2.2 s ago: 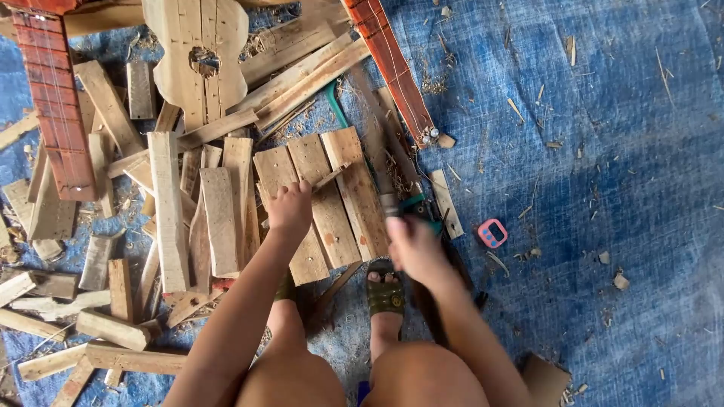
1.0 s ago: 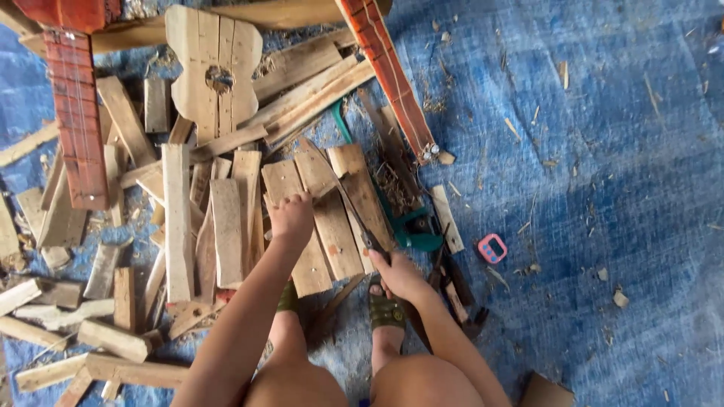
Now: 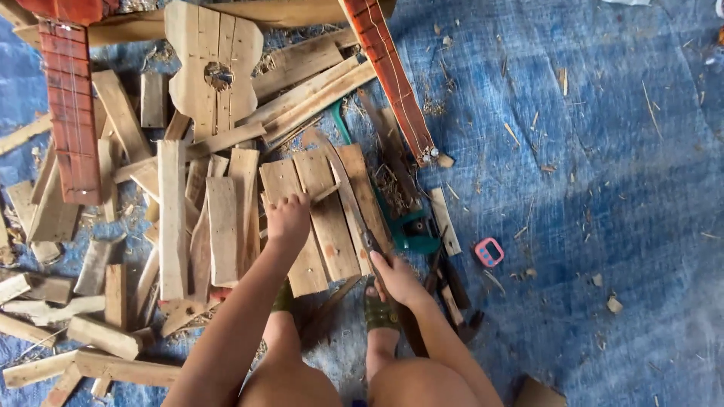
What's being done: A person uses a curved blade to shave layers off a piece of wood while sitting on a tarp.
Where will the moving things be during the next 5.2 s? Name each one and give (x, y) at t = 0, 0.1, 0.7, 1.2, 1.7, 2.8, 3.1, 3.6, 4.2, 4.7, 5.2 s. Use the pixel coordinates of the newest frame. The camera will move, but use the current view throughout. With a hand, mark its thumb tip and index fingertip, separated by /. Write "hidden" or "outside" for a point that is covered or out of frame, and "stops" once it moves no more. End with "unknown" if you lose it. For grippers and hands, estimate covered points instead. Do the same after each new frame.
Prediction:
curved billhook blade with long handle: (362, 226) (371, 220) (372, 229) (390, 210) (375, 230) (374, 235) (399, 218) (377, 238) (388, 227) (376, 237) (373, 232)
right hand: (372, 253)/(371, 274) (377, 248)/(380, 263) (380, 254)/(385, 277) (394, 242)/(399, 249) (382, 256)/(388, 282) (381, 257)/(383, 282) (394, 247)/(410, 246) (380, 263)/(386, 280) (392, 254)/(391, 273) (380, 258)/(385, 280) (387, 251)/(377, 282)

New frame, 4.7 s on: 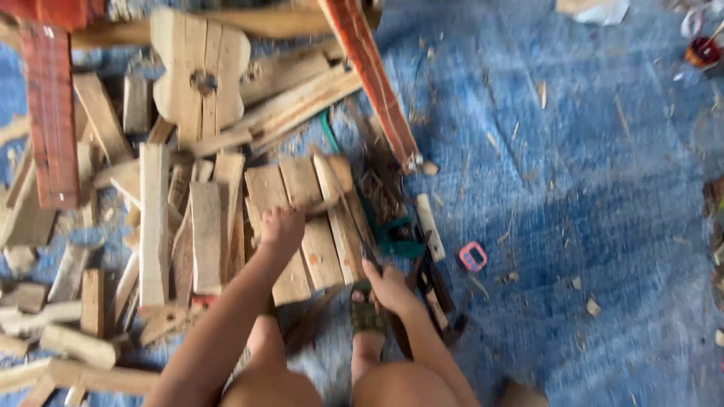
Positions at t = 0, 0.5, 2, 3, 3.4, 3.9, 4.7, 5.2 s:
curved billhook blade with long handle: (362, 243) (359, 238) (395, 208) (408, 194) (357, 232) (420, 195) (360, 227) (358, 238)
left hand: (293, 220)/(294, 219) (296, 222)/(296, 217) (299, 218)/(291, 209) (300, 215)/(292, 203) stops
right hand: (366, 263)/(371, 286) (372, 256)/(364, 287) (394, 242)/(387, 259) (399, 231)/(395, 250) (358, 253)/(365, 275) (406, 237)/(401, 263) (364, 247)/(368, 274) (360, 262)/(366, 284)

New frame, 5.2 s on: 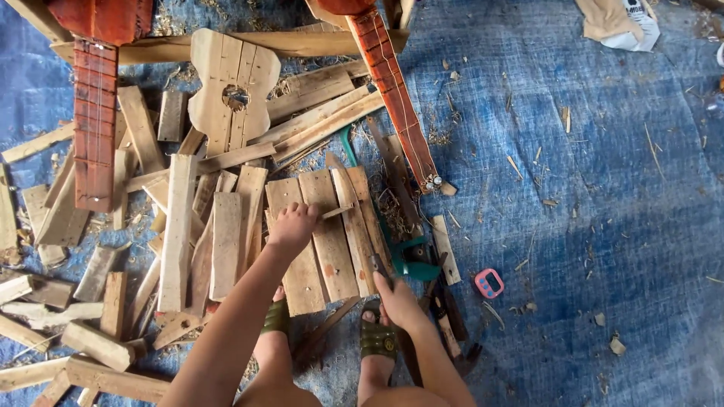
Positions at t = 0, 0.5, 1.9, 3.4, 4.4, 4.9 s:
curved billhook blade with long handle: (373, 251) (372, 242) (411, 225) (370, 255) (370, 254) (369, 248)
right hand: (374, 275)/(378, 298) (374, 267)/(385, 286) (415, 251)/(399, 280) (373, 276)/(375, 306) (371, 278)/(374, 301) (372, 265)/(373, 298)

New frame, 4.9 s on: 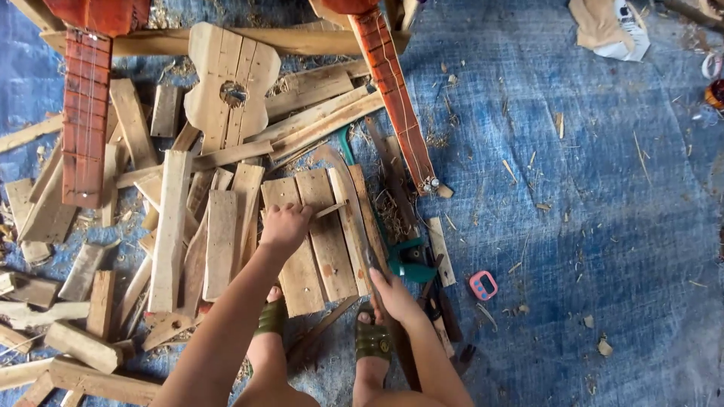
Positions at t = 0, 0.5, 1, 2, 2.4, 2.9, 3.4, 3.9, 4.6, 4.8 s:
curved billhook blade with long handle: (368, 249) (373, 242) (363, 257) (373, 266) (375, 268) (369, 271) (381, 266) (390, 271) (396, 275) (400, 273)
thin wooden slat: (316, 215) (317, 218) (316, 222) (264, 237) stops
short flat wooden plank: (219, 244) (219, 244) (219, 244) (219, 244) (219, 244) (219, 244) (219, 244) (229, 250) (328, 262) (339, 262)
long pale wooden beam: (170, 230) (170, 230) (170, 230) (170, 230) (187, 235) (191, 236) (178, 233) stops
left hand: (313, 223)/(307, 216) (311, 227)/(305, 220) (312, 232)/(304, 221) (249, 270)/(229, 247) (201, 300)/(165, 285) (190, 299)/(172, 284) (200, 286)/(188, 288) (231, 290)/(220, 278) (304, 290)/(311, 261) (308, 288)/(311, 258)
right hand: (370, 265)/(371, 298) (367, 268)/(377, 279) (373, 275)/(361, 302) (387, 284)/(386, 301) (389, 282)/(386, 291) (386, 286)/(387, 303) (397, 286)/(393, 297) (403, 290)/(397, 305) (392, 298)/(409, 297) (394, 302)/(408, 301)

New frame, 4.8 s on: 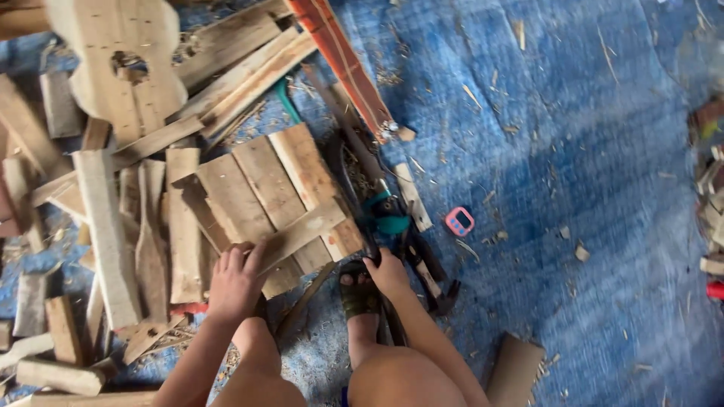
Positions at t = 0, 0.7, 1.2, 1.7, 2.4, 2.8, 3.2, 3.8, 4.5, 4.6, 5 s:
curved billhook blade with long handle: (364, 232) (369, 252) stops
short flat wooden plank: (296, 235) (303, 224) (304, 229) (301, 224) (303, 227) (306, 227) (306, 227) (305, 228) (304, 222) stops
chisel with wooden handle: (421, 246) (422, 243) (377, 258) (369, 232) (374, 228) (372, 225) (367, 219) (368, 221) (362, 220) (359, 232) (356, 219)
left hand: (270, 268)/(264, 239) (308, 249)/(288, 209) (298, 240)/(279, 206) (305, 244)/(290, 217) (305, 247)/(297, 214) (307, 249)/(299, 215) (303, 249)/(298, 214) stops
right hand: (366, 258)/(381, 252) (401, 256)/(417, 244) (386, 272)/(390, 262) (375, 249)/(376, 229) (377, 241)/(379, 223) (380, 229)/(370, 212) (368, 221)/(377, 223) (363, 226)/(383, 235) (364, 232)/(368, 222) (353, 241)/(369, 240) (367, 219)/(361, 207)

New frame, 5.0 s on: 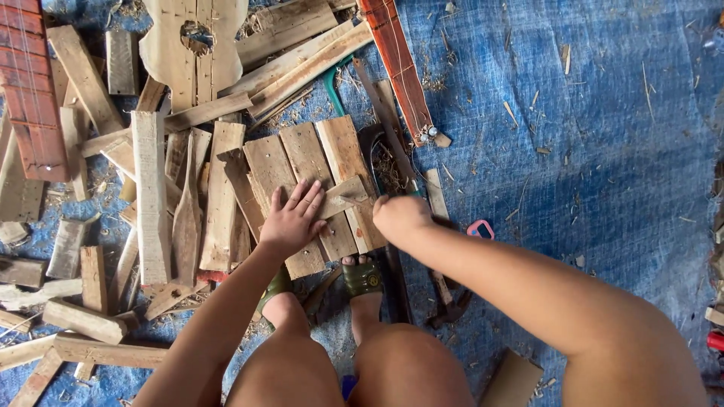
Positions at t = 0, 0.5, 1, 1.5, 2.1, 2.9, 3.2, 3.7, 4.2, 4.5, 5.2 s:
chisel with wooden handle: (377, 208) (383, 219) (380, 205) (374, 220) (363, 230) (374, 216) (373, 216) (373, 218) (371, 212) (378, 217) (381, 221)
right hand: (391, 210)/(387, 197) (371, 219)/(385, 218) (389, 208)/(391, 201) (366, 228)/(382, 236) (344, 235)/(362, 247) (363, 223)/(388, 235) (361, 225)/(381, 235) (368, 220)/(376, 229) (366, 227)/(385, 226) (367, 215)/(384, 218) (386, 232)/(396, 227)

